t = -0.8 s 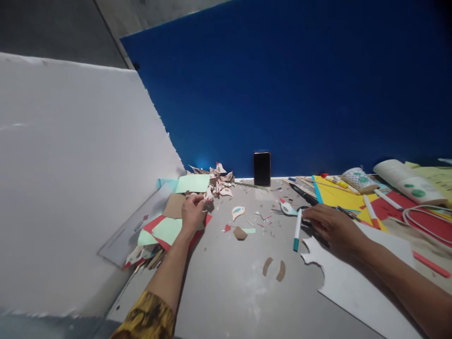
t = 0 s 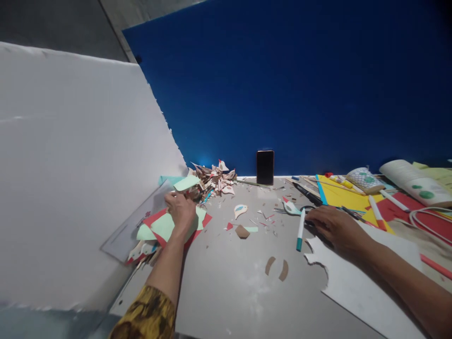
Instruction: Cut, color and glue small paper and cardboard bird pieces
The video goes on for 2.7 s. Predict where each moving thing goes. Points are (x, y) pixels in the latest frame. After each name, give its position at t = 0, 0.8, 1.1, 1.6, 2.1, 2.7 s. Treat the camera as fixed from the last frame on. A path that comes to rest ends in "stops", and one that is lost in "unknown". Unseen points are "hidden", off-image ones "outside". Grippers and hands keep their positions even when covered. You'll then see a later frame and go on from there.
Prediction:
white paper bird cutout: hidden (181, 190) (181, 191) (178, 190) (173, 197) (173, 197)

